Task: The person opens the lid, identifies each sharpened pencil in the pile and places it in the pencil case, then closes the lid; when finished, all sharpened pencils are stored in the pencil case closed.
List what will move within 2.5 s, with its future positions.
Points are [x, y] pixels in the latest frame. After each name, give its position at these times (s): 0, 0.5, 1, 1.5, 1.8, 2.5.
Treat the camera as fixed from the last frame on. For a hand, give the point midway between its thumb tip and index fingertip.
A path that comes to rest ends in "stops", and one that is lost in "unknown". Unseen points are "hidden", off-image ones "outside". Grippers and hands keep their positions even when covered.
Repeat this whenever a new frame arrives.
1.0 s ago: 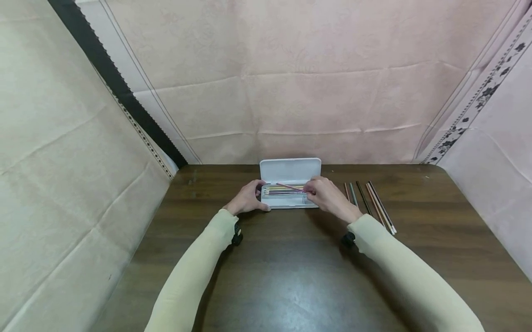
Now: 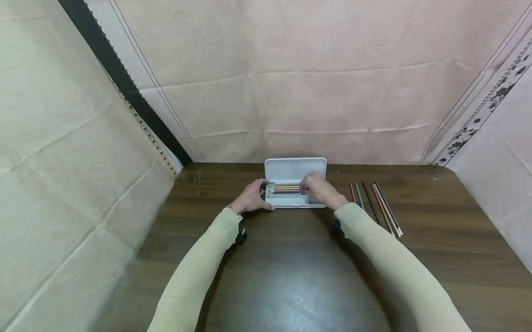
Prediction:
white pencil case with hinged lid: [296, 181] [296, 181] [296, 181] [296, 182] [296, 186] [297, 194]
right hand: [300, 191] [300, 190] [317, 171] [321, 162] [322, 174] [320, 192]

